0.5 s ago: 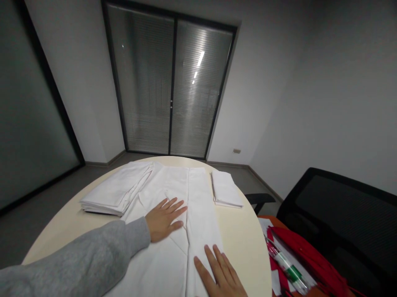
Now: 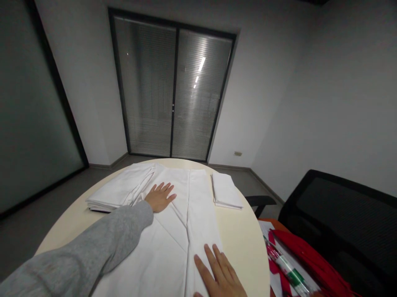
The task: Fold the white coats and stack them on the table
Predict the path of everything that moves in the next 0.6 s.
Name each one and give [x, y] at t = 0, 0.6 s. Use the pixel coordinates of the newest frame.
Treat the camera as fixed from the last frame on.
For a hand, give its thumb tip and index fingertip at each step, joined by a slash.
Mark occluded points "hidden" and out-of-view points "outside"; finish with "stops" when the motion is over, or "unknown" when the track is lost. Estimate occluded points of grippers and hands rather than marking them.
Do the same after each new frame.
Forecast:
right hand: [197, 289]/[196, 256] outside/[205, 266]

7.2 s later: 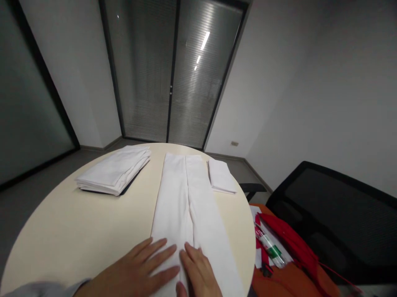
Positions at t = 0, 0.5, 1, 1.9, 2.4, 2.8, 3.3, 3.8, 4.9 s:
white coat: [189, 216] [189, 216] [189, 216] [189, 216] [189, 216] [189, 216] [189, 216] [189, 216] [205, 184]
left hand: [154, 296]/[184, 267] [148, 271]/[166, 240] [184, 219]/[188, 200] [185, 181]/[188, 171] [186, 171]/[187, 166] [187, 165]/[185, 161] [180, 163]/[179, 158] [182, 165]/[182, 160] [184, 167]/[189, 162]
right hand: [190, 277]/[179, 248] [205, 282]/[197, 248] [190, 292]/[190, 251] [182, 217]/[182, 195] [174, 212]/[173, 193] [174, 214]/[173, 193] [175, 215]/[173, 193] [175, 214]/[172, 194] [198, 183]/[191, 181]

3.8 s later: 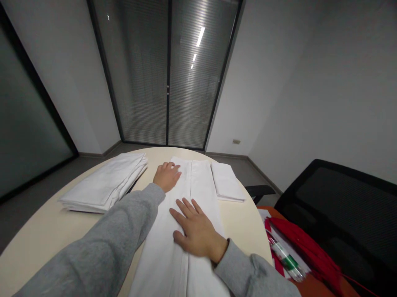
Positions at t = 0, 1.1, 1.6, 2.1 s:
left hand: [181, 173]/[181, 168] [183, 176]/[188, 170] [170, 172]/[166, 170] [169, 172]/[168, 170]
right hand: [174, 237]/[171, 211] [200, 196]/[192, 193] [178, 179]/[173, 175] [174, 183]/[173, 173]

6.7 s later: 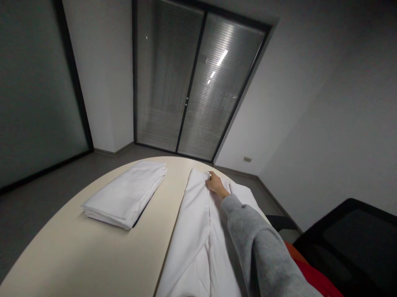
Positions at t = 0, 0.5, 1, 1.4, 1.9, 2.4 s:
right hand: [205, 176]/[207, 174] [205, 178]/[207, 176] [184, 194]/[187, 180] [183, 204]/[184, 191] [214, 271]/[213, 234] outside/[207, 283]

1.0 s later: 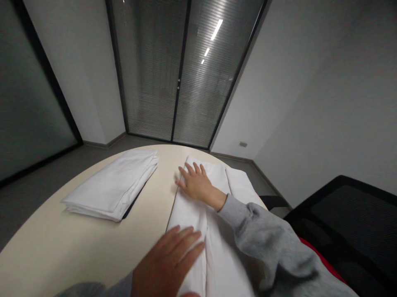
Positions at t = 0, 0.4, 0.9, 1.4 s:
left hand: outside/[206, 258] outside/[198, 243] [190, 230]/[197, 211] [205, 236]/[205, 213]
right hand: [177, 182]/[180, 168] [177, 193]/[178, 179] [208, 255]/[207, 220] [200, 296]/[202, 266]

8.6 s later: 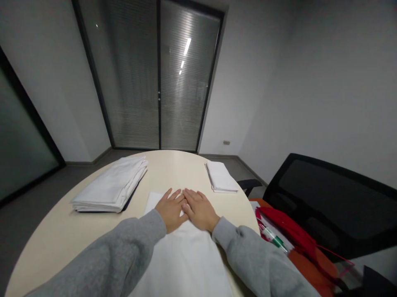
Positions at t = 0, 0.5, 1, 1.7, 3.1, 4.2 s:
white coat: [178, 243] [178, 243] [178, 243] [177, 243] [183, 227] [178, 231]
left hand: [190, 212]/[194, 194] [168, 201]/[166, 189] [158, 194]/[151, 182] [158, 187]/[159, 189] [163, 198]/[159, 175] [165, 188]/[159, 179]
right hand: [184, 203]/[184, 189] [189, 204]/[190, 192] [198, 193]/[200, 192] [201, 194]/[200, 190] [198, 186]/[197, 180] [175, 266]/[165, 236]

